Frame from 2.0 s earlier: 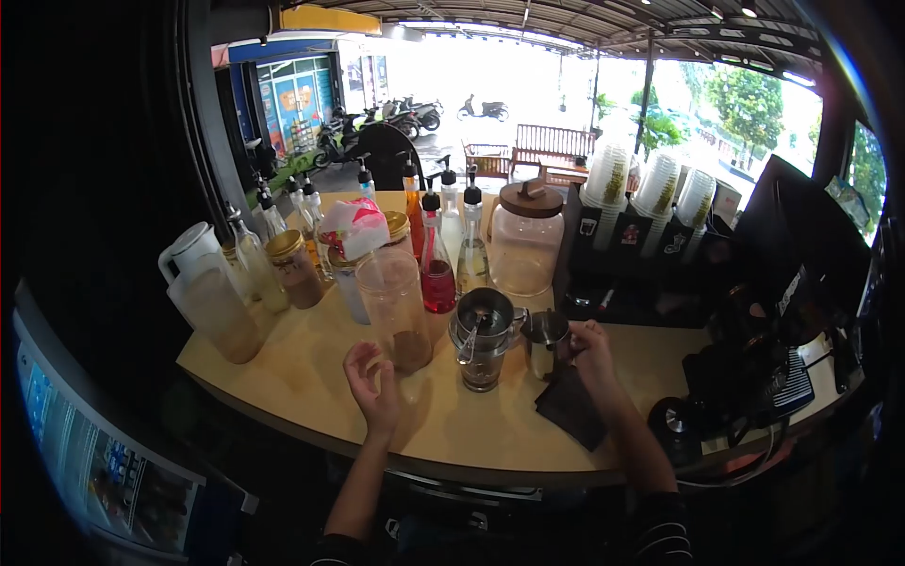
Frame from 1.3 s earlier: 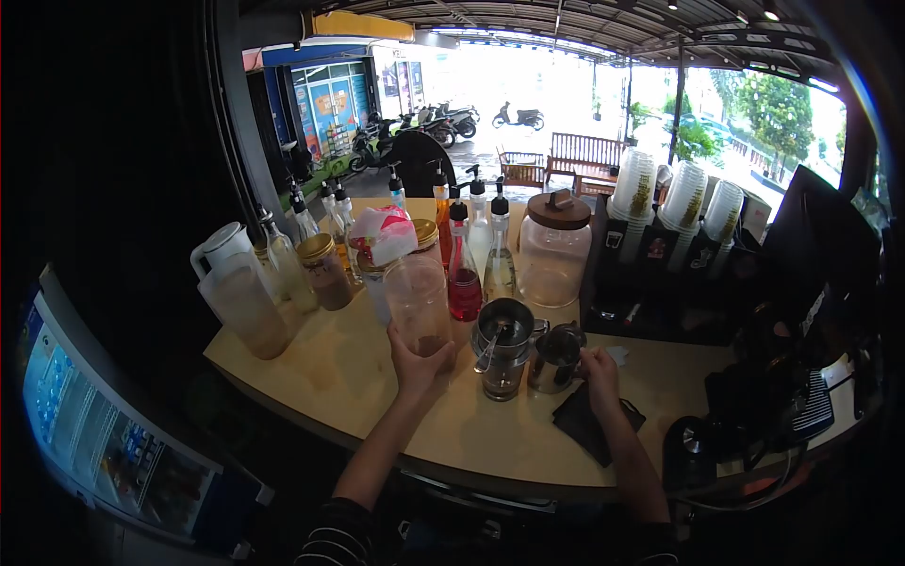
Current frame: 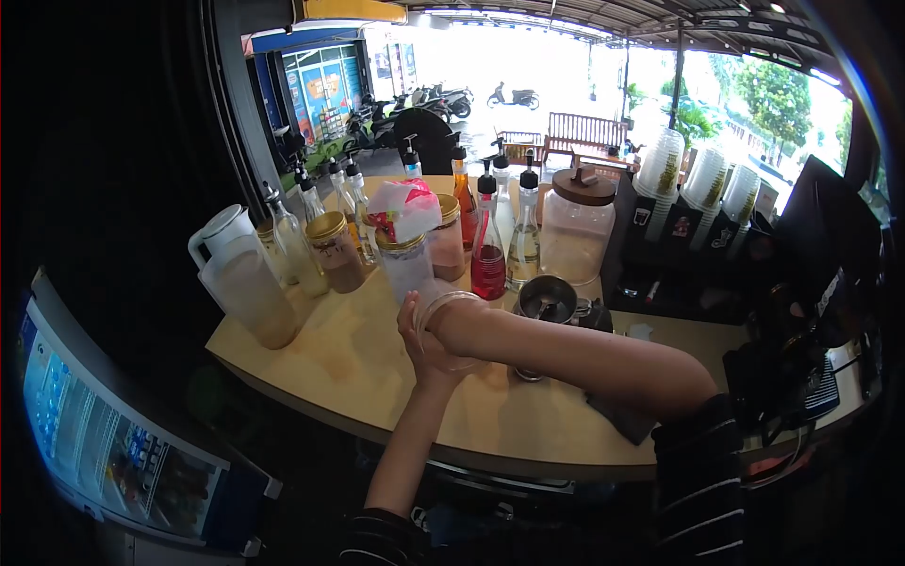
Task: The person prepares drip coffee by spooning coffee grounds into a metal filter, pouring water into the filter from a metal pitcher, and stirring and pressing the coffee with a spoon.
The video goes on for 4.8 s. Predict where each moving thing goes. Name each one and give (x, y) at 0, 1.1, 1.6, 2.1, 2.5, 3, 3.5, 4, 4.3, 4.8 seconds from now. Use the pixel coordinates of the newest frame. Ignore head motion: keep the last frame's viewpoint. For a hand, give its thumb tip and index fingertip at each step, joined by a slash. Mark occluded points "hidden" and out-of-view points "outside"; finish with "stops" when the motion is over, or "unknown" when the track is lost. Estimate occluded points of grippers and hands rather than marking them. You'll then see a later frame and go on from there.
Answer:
tall clear jar of coffee grounds: (444, 337) (441, 329) (441, 302) (445, 299) (447, 298) (450, 297) (454, 289) stops
white plastic spoon: hidden hidden hidden (470, 279) (476, 292) (506, 265) (601, 291) (604, 296) (604, 289) (602, 288)
left hand: (489, 342)/(418, 304) (485, 337)/(409, 300) (464, 322)/(405, 296) (457, 328)/(402, 297) (464, 327)/(404, 298) (476, 330)/(416, 297) (486, 330)/(440, 298) stops
right hand: (442, 333)/(444, 326) (445, 340)/(448, 329) (450, 325)/(454, 312) (511, 267)/(495, 269) (520, 281)/(502, 280) (554, 267)/(551, 271) (639, 300)/(637, 296) (643, 305)/(640, 305) (644, 299)/(641, 294) (642, 298)/(637, 292)

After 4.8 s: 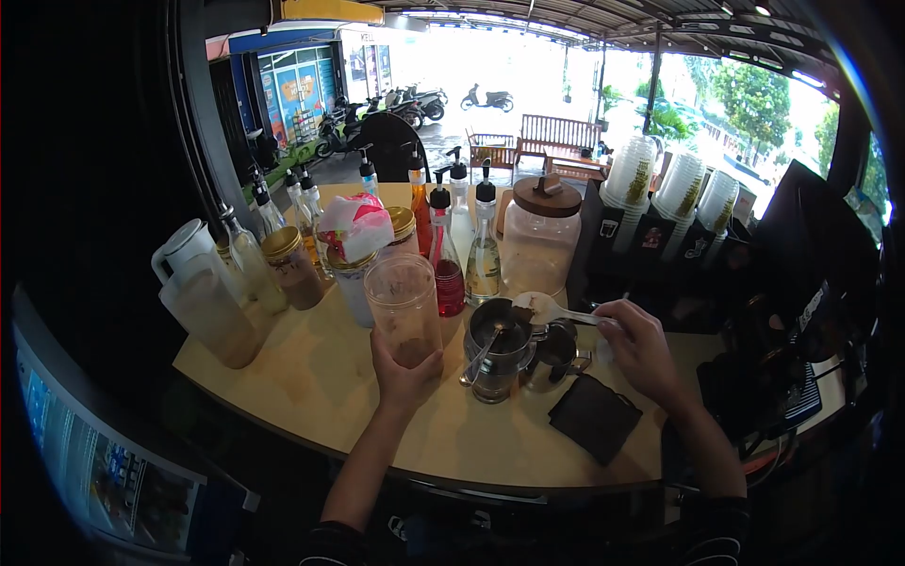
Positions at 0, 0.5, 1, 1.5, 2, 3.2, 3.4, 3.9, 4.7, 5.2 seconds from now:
white plastic spoon: (560, 313) (547, 295) (523, 311) (522, 322) (491, 276) hidden hidden hidden hidden hidden
long metal spoon: (481, 355) (481, 355) (481, 355) (481, 355) (481, 355) (486, 357) (497, 347) (473, 342) (483, 326) (450, 321)
small metal pitcher: (549, 359) (549, 359) (549, 359) (549, 359) (549, 359) (549, 359) (551, 360) (551, 357) (555, 358) (600, 325)
left hand: (440, 353)/(394, 319) (442, 352)/(394, 318) (441, 353)/(395, 319) (441, 354)/(396, 319) (442, 354)/(383, 321) (493, 374)/(466, 336) (488, 358)/(475, 344) (468, 343)/(463, 338) (475, 322)/(469, 320) (421, 326)/(429, 323)
right hand: (604, 323)/(598, 317) (592, 310)/(587, 302) (568, 327)/(564, 316) (565, 334)/(561, 328) (549, 294)/(545, 283) (580, 352)/(579, 353) (582, 356)/(581, 359) (580, 363)/(576, 371) (584, 360)/(584, 368) (634, 303)/(641, 314)

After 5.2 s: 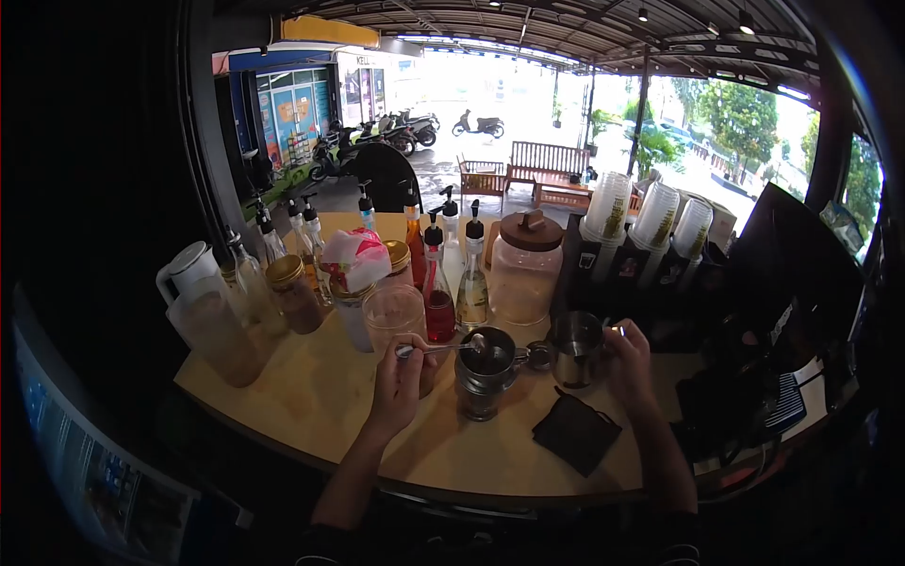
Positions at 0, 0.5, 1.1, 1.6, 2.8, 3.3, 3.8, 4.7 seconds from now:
long metal spoon: (444, 347) (448, 344) (448, 344) (450, 344) (455, 347) (441, 346) (450, 354) (498, 361)
small metal pitcher: (577, 348) (542, 315) (530, 314) (532, 315) (536, 317) (573, 338) (541, 377) (528, 394)
left hand: (419, 350)/(426, 348) (421, 346)/(431, 344) (423, 344)/(433, 343) (426, 344)/(435, 344) (432, 346)/(439, 345) (423, 345)/(426, 340) (436, 356)/(432, 351) (487, 376)/(472, 340)
right hand: (607, 328)/(614, 338) (567, 287)/(583, 294) (546, 284)/(563, 286) (542, 288)/(558, 286) (544, 286)/(563, 285) (597, 312)/(608, 317) (563, 360)/(572, 366) (510, 368)/(504, 342)

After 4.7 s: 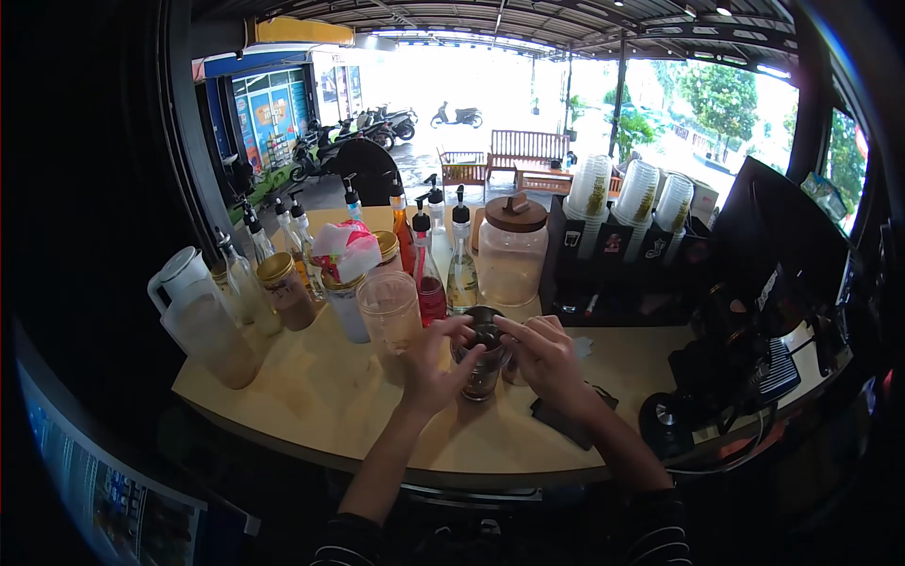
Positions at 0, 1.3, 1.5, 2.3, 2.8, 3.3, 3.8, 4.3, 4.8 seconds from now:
long metal spoon: (493, 334) (504, 333) (506, 330) (502, 312) (503, 324) (499, 318) (503, 319) stops
left hand: (483, 353)/(466, 318) (496, 350)/(474, 292) (493, 353)/(475, 295) (502, 346)/(469, 295) (490, 353)/(472, 297) (486, 359)/(478, 300) (502, 353)/(470, 299) stops
right hand: (505, 342)/(497, 317) (522, 330)/(515, 324) (523, 325)/(516, 321) (526, 309)/(519, 306) (515, 317)/(510, 315) (511, 315)/(506, 315) (515, 314)/(511, 314) stops

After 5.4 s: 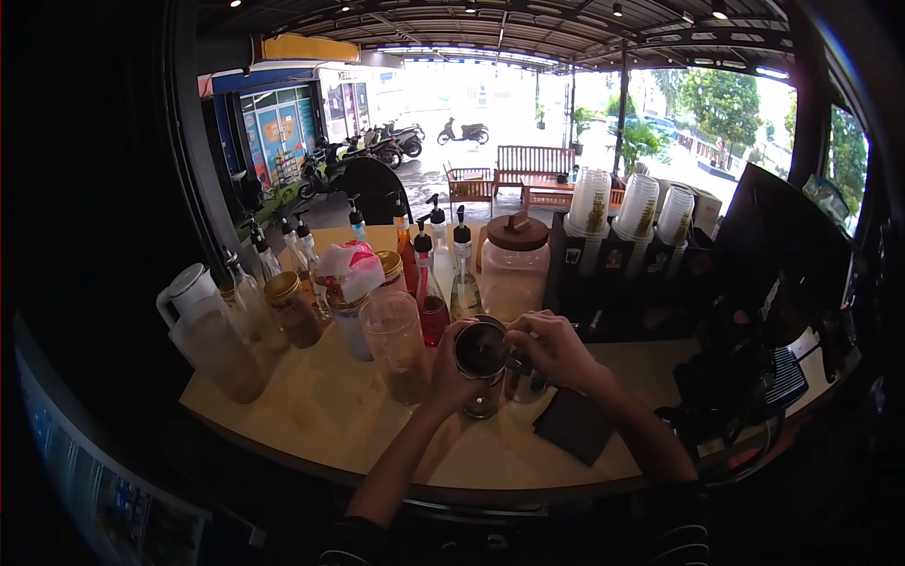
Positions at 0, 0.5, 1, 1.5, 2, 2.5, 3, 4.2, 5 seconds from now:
right hand: (514, 333)/(513, 335) (502, 335)/(504, 338) (515, 332)/(517, 334) (504, 350)/(501, 343) (514, 378)/(504, 354) (522, 373)/(511, 356) (521, 365)/(512, 351) (513, 348)/(513, 339) (521, 340)/(518, 332)

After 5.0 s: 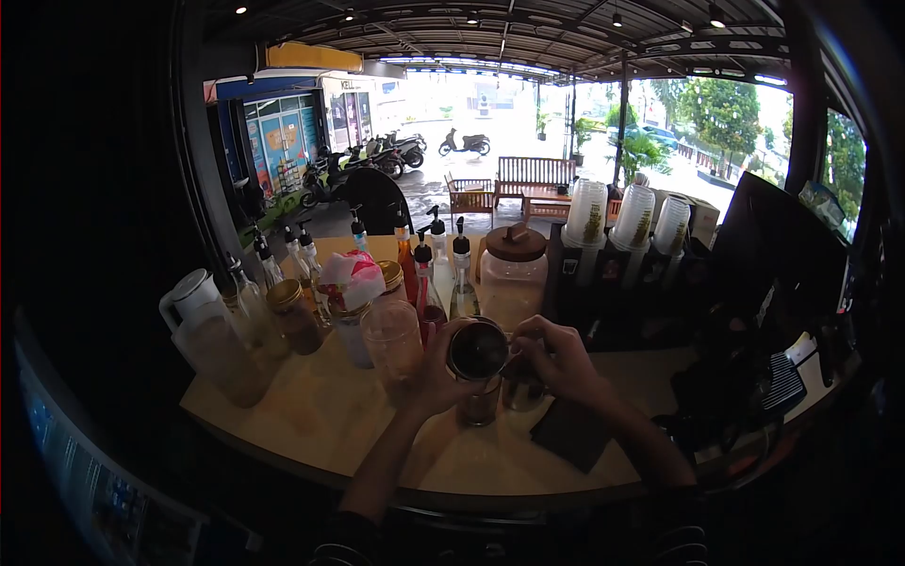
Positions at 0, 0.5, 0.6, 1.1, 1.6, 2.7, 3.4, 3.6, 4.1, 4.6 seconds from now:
long metal spoon: (508, 354) (505, 349) (506, 340) (501, 342) (501, 336) (505, 345) (495, 343) (495, 354) (483, 343) (484, 348)
right hand: (517, 347)/(514, 340) (515, 338)/(512, 333) (512, 342)/(509, 338) (506, 337)/(503, 336) (506, 338)/(504, 335) (507, 342)/(508, 340) (503, 358)/(502, 351) (505, 357)/(503, 352) (490, 336)/(490, 337) (499, 347)/(496, 350)

